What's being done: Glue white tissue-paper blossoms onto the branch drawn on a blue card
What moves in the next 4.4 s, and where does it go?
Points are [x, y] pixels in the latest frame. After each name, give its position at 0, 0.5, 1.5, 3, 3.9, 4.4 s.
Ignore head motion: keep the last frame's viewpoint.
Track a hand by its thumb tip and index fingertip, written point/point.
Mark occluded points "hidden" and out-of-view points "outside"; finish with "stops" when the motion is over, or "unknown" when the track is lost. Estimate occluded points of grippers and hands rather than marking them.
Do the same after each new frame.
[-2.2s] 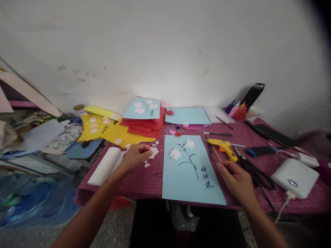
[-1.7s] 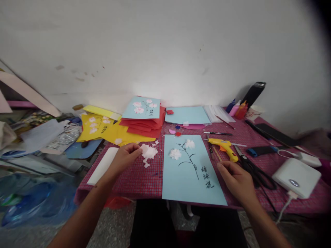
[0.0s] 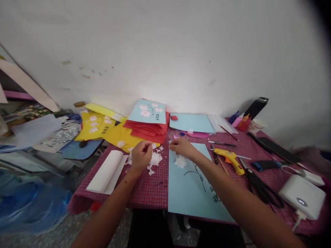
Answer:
left hand: [150, 146]/[151, 145] [150, 145]/[152, 144] [155, 150]/[157, 149] stops

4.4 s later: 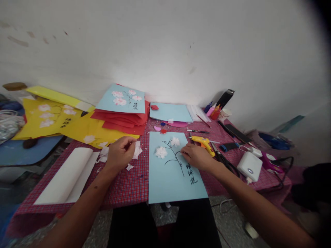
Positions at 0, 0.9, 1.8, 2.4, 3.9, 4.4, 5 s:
thin wooden brush: hidden hidden [203, 153] [202, 152] [192, 126] [178, 179] [194, 130]
left hand: [133, 143]/[136, 143] [133, 143]/[135, 143] [136, 144]/[136, 142] [134, 143]/[135, 143] [153, 129]/[150, 131] [155, 132]/[152, 134] [156, 134]/[154, 136]
right hand: [183, 153]/[183, 155] [192, 153]/[188, 148] [206, 162]/[205, 165] [209, 166]/[201, 154] [188, 135]/[182, 132] [177, 209]/[169, 183] [188, 139]/[186, 131]

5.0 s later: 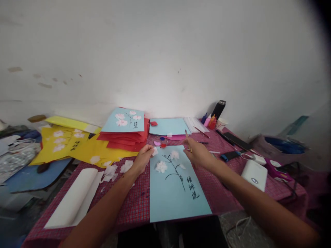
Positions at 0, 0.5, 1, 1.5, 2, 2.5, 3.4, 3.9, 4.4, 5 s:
blue card with drawn branch: [175, 181] [175, 181] [175, 181] [175, 181] [175, 181] [178, 177] [173, 170] [175, 169] [172, 168] [172, 168]
thin wooden brush: [189, 143] [171, 138] [170, 138] [171, 138] [172, 138] [173, 135] [174, 133] [173, 131] [177, 126] [170, 145]
left hand: [155, 149]/[154, 152] [154, 150]/[154, 152] [154, 150]/[153, 152] [155, 150]/[154, 152] [155, 150]/[154, 152] [155, 149]/[155, 152] [155, 152]/[155, 154] [155, 151]/[155, 154] [155, 152]/[155, 154] [150, 146]/[148, 147]
right hand: [185, 152]/[183, 145] [175, 149]/[169, 143] [174, 149]/[168, 142] [175, 147]/[169, 141] [175, 146]/[171, 142] [174, 142]/[173, 140] [174, 140]/[172, 137] [174, 139]/[172, 136] [175, 134]/[174, 130] [167, 145]/[165, 144]

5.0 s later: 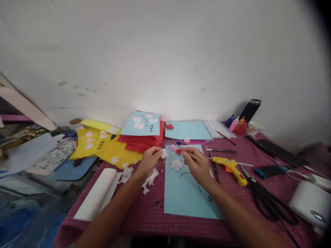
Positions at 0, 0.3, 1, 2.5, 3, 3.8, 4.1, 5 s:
thin wooden brush: [187, 154] [183, 161] [185, 158] [187, 156] [180, 162] [181, 163] [180, 164] [184, 158]
white tissue piece: [164, 154] [166, 157] [173, 163] [173, 166] [166, 161] [168, 160] stops
left hand: [165, 152]/[163, 153] [167, 154]/[167, 153] [172, 162]/[170, 159] [173, 166]/[170, 167] [167, 160]/[164, 161] [168, 158]/[167, 157] stops
right hand: [184, 153]/[182, 151] [184, 163]/[180, 162] [181, 161]/[177, 159] [182, 164]/[182, 163] [182, 176]/[179, 171] [180, 163]/[176, 161] [179, 165]/[174, 163] [183, 156]/[180, 158]

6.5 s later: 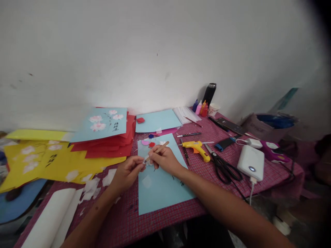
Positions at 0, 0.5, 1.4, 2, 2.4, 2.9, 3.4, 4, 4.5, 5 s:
thin wooden brush: [157, 151] [158, 149] [170, 141] [167, 144] [166, 144] [161, 150] [159, 152] [159, 150] [158, 152] [157, 152]
white tissue piece: [145, 161] [149, 162] [152, 170] [160, 179] stops
white tissue piece: [147, 182] [147, 182] [147, 182] [147, 182] [148, 184] [144, 162] stops
left hand: [144, 165]/[144, 161] [144, 166]/[147, 161] [149, 174]/[153, 168] [146, 183]/[149, 174] [145, 183]/[146, 183] [144, 165]/[143, 160] [143, 167]/[144, 161] [144, 165]/[144, 159] [143, 163]/[142, 157] [145, 166]/[144, 158]
right hand: [149, 153]/[151, 156] [148, 156]/[152, 161] [160, 143]/[162, 147] [157, 146]/[160, 150] [157, 146]/[159, 149] [151, 155]/[152, 157] [150, 157]/[150, 161] [149, 155]/[151, 157] [147, 157]/[150, 160] [147, 159]/[149, 162]

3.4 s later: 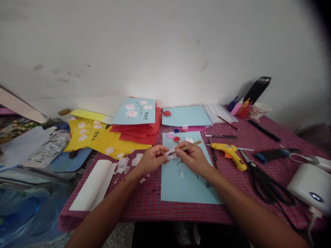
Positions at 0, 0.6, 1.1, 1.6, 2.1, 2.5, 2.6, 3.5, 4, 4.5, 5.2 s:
white tissue piece: [170, 153] [172, 152] [171, 152] [171, 153] [171, 154] [173, 153] [174, 152] [177, 174] stops
left hand: [168, 158]/[169, 152] [169, 156]/[169, 150] [169, 154]/[167, 148] [170, 157]/[170, 150] [171, 159]/[171, 151] [171, 159]/[173, 152] [171, 158]/[173, 152] [141, 169]/[143, 169] [141, 173]/[148, 169] [134, 190]/[141, 190] [143, 165]/[147, 166]
right hand: [177, 150]/[176, 153] [177, 148]/[178, 150] [175, 150]/[176, 152] [174, 151]/[175, 154] [173, 152]/[174, 154] [175, 151]/[176, 156] [177, 149]/[179, 154] [182, 145]/[183, 147] [180, 146]/[182, 149] stops

